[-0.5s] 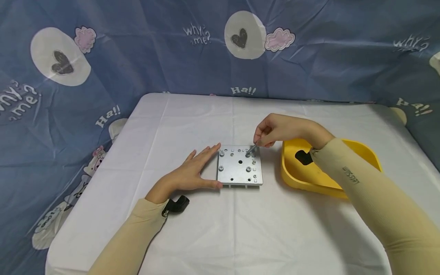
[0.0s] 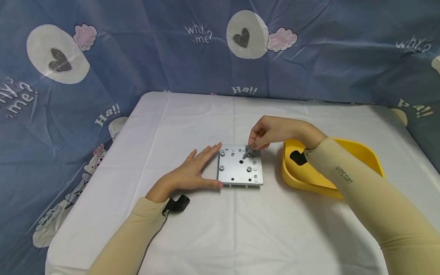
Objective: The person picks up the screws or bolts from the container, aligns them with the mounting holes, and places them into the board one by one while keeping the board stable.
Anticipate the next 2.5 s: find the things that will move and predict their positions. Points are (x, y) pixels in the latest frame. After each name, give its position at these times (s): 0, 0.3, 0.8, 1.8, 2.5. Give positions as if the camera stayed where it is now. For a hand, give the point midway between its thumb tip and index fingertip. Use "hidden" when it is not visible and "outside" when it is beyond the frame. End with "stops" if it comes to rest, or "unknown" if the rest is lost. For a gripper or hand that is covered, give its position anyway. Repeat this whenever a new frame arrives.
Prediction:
right hand: (249, 148) (245, 149) (241, 151) (235, 151) unknown

